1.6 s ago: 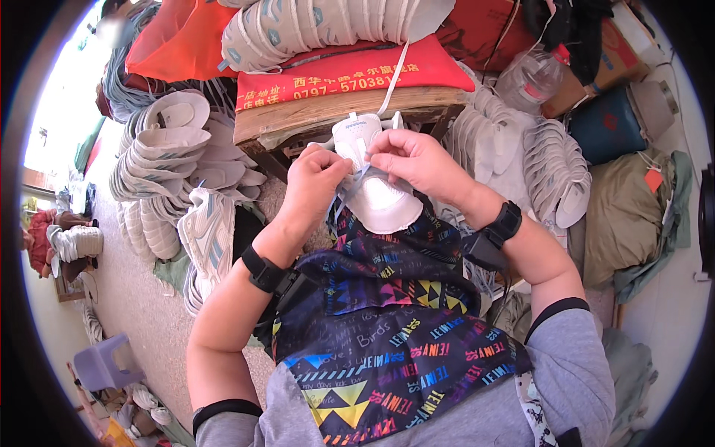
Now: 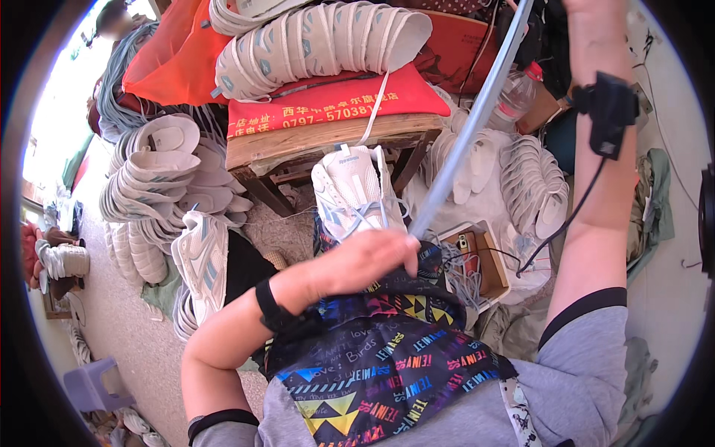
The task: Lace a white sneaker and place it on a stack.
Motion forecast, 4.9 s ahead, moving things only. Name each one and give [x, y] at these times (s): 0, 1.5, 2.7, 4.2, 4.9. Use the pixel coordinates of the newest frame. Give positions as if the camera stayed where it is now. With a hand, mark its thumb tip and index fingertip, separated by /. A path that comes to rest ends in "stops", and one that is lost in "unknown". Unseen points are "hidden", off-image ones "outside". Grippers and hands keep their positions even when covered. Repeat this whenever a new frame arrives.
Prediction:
light blue shoelace: [430, 207] [349, 197] [351, 186] [341, 193] [339, 192]
left hand: [409, 231]/[408, 258] [337, 209]/[331, 213] [300, 62]/[299, 142] [341, 214]/[332, 212] [340, 216]/[333, 209]

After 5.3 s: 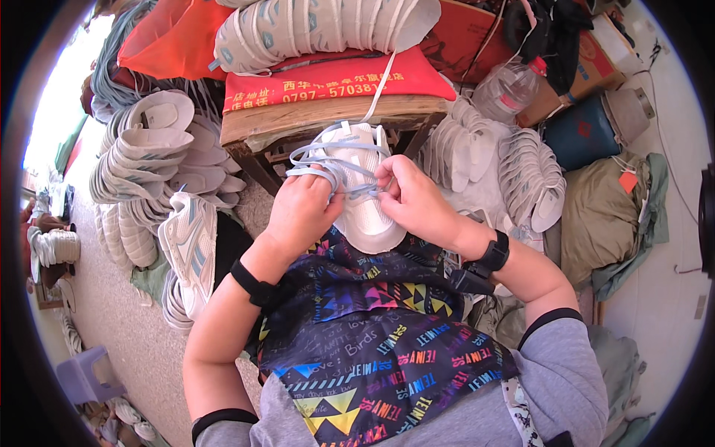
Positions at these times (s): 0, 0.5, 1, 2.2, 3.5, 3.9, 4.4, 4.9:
light blue shoelace: [343, 171] [345, 173] [343, 170] [341, 173] [345, 175] [344, 176] [424, 116] [335, 167]
left hand: [337, 193]/[331, 187] [340, 198]/[337, 188] [345, 198]/[337, 190] [335, 200]/[328, 194] [345, 198]/[333, 191] [310, 177]/[310, 189] [333, 31]/[340, 134] [163, 160]/[165, 155]
right hand: [383, 197]/[383, 177] [382, 206]/[385, 184] [384, 187]/[384, 177] [380, 188]/[382, 182] [391, 193]/[392, 188] [385, 242]/[380, 225] [375, 231]/[366, 209] [428, 107]/[417, 103]

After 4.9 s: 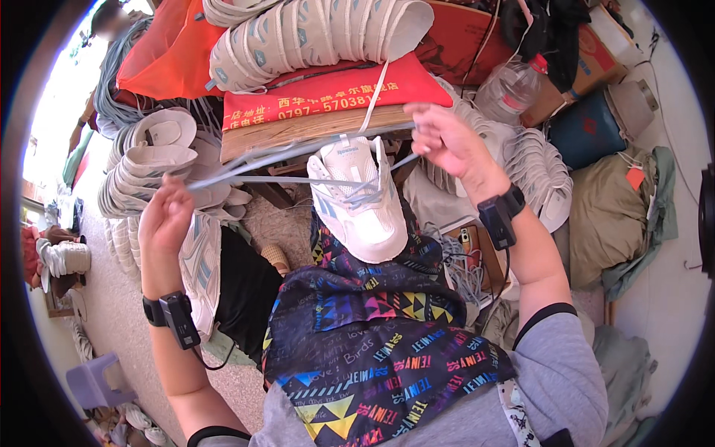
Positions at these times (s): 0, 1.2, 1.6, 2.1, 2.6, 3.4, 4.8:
light blue shoelace: [330, 182] [348, 196] [359, 198] [357, 198] [358, 200] [356, 196] [423, 131]
left hand: [165, 181]/[167, 176] [278, 185]/[280, 162] [326, 194]/[328, 201] [330, 198]/[330, 211] [334, 195]/[331, 207] [325, 209]/[321, 196] [398, 161]/[404, 195]
right hand: [418, 116]/[408, 113] [437, 161]/[435, 156] [390, 184]/[392, 182] [383, 184]/[375, 168] [392, 186]/[388, 176] [366, 184]/[380, 180] outside

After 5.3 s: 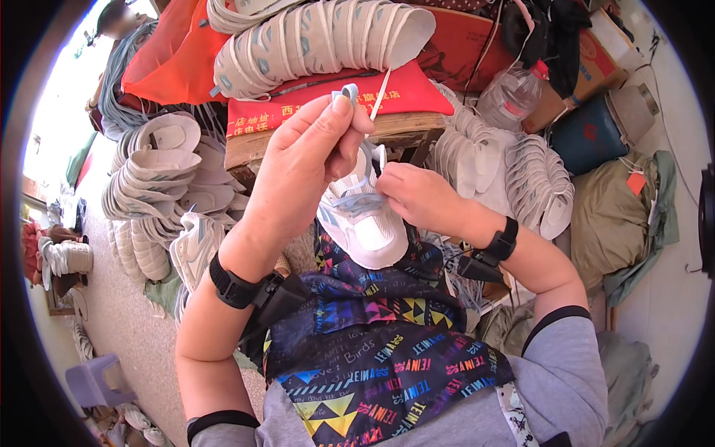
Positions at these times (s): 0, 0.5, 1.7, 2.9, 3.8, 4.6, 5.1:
light blue shoelace: [359, 201] [344, 180] [346, 190] [359, 200] stops
left hand: [340, 97]/[366, 127] [230, 77]/[281, 95] [160, 187]/[162, 183] [316, 189]/[320, 194] [327, 203]/[325, 215] [327, 206]/[326, 193] [337, 182]/[337, 190]
right hand: [389, 197]/[384, 189] [390, 197]/[389, 189] [443, 107]/[438, 115] [391, 181]/[391, 185] [388, 187]/[399, 199] [386, 183]/[390, 171] [380, 188]/[388, 181]

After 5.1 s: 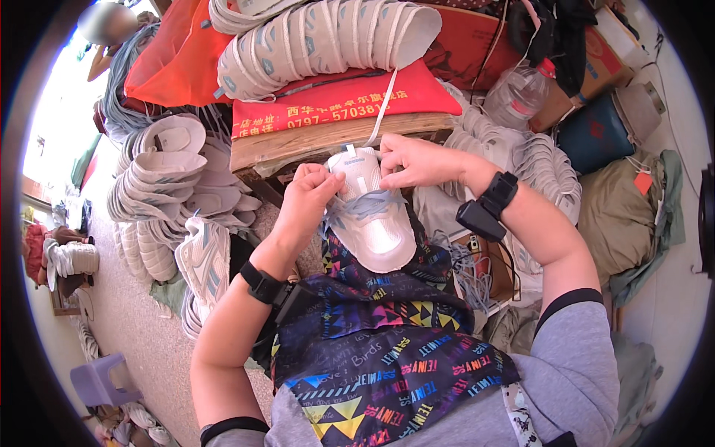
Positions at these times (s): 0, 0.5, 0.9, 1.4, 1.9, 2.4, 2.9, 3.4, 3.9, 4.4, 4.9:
left hand: [345, 184]/[344, 192] [313, 153]/[329, 171] [304, 186]/[314, 178] [303, 200]/[309, 189] [313, 206]/[317, 197] [323, 207]/[328, 199] [326, 210]/[330, 203] [342, 201]/[338, 197] [352, 193]/[347, 194] [357, 192]/[355, 187] [354, 187]/[349, 181]
right hand: [387, 190]/[396, 183] [367, 166]/[373, 164] [379, 167]/[376, 161] [378, 170]/[380, 168] [375, 179]/[373, 175] [360, 178]/[360, 165] [369, 178]/[363, 163] [337, 137]/[332, 129] [381, 185]/[381, 181] [386, 188]/[388, 180] [379, 190]/[387, 185]

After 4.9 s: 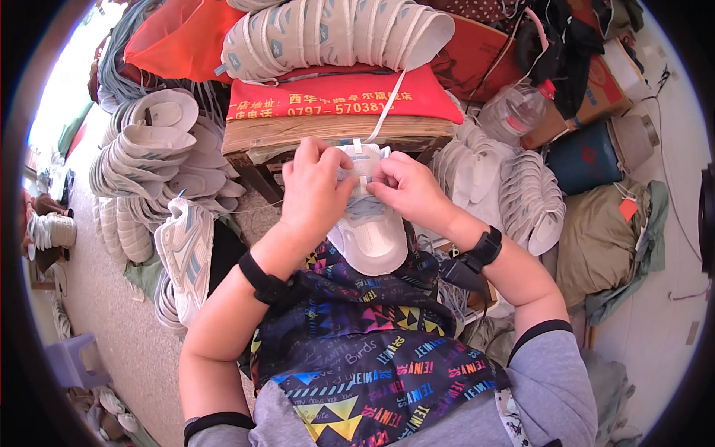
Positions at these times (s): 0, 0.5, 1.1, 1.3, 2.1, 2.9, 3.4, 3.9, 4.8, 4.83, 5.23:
left hand: [349, 184]/[344, 177] [217, 155]/[206, 161] [339, 207]/[333, 195] [341, 205]/[335, 209] [334, 181]/[330, 166] [217, 171]/[215, 170] [274, 181]/[270, 164] [331, 186]/[334, 175] [322, 190]/[318, 186] [323, 190]/[319, 187] [329, 179]/[324, 190]
right hand: [374, 189]/[382, 185] [499, 143]/[507, 142] [379, 180]/[384, 167] [388, 177]/[391, 170] [394, 204]/[400, 192] [394, 178]/[395, 184] [378, 177]/[378, 165] [380, 183]/[385, 173] [378, 190]/[378, 175] [378, 191]/[378, 176] [364, 187]/[372, 179]

